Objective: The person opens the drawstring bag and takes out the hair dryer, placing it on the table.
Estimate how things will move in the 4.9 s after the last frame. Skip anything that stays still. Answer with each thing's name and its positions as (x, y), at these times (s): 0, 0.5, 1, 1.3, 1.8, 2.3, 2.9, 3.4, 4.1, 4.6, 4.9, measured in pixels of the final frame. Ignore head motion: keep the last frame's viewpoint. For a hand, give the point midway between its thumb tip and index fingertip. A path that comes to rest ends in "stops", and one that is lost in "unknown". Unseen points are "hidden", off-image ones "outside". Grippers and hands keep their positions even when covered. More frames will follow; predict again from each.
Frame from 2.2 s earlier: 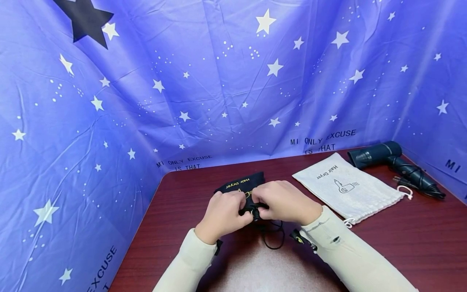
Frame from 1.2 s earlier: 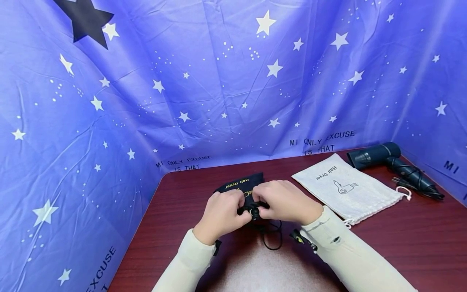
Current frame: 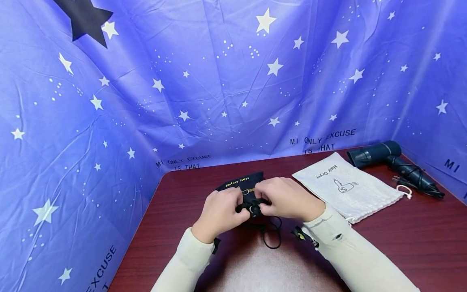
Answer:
right hand: (269, 205) (270, 204) (271, 204) (272, 203) (272, 203) (273, 202) (274, 201) stops

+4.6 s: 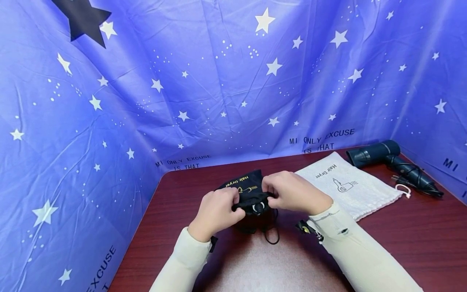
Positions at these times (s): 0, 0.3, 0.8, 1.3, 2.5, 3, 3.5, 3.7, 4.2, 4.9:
right hand: (276, 198) (276, 198) (276, 198) (274, 196) (271, 189) (273, 192) (274, 192) stops

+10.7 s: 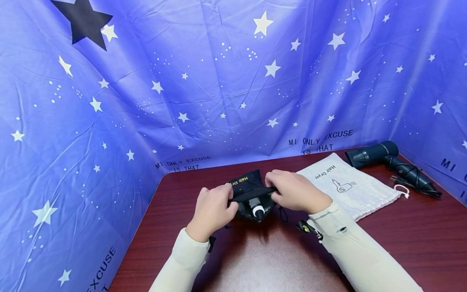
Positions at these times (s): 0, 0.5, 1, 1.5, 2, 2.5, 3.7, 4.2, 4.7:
left hand: (235, 203) (234, 204) (233, 205) (230, 207) (234, 209) (237, 210) (239, 212) (243, 213) (245, 222)
right hand: (279, 191) (280, 191) (282, 190) (285, 190) (285, 191) (286, 195) (290, 188) (292, 189) (289, 201)

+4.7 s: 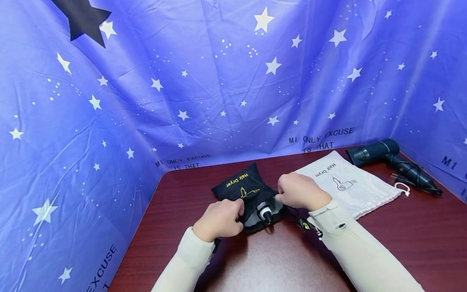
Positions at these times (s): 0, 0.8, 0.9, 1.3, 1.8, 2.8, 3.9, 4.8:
white hair dryer with black cord: (264, 211) (261, 213) (261, 213) (262, 208) hidden hidden hidden (270, 197)
left hand: (245, 220) (233, 194) (231, 193) (228, 192) (225, 193) (217, 203) stops
right hand: (289, 200) (275, 212) (272, 213) (268, 216) (274, 213) (274, 206) (276, 206) (274, 199)

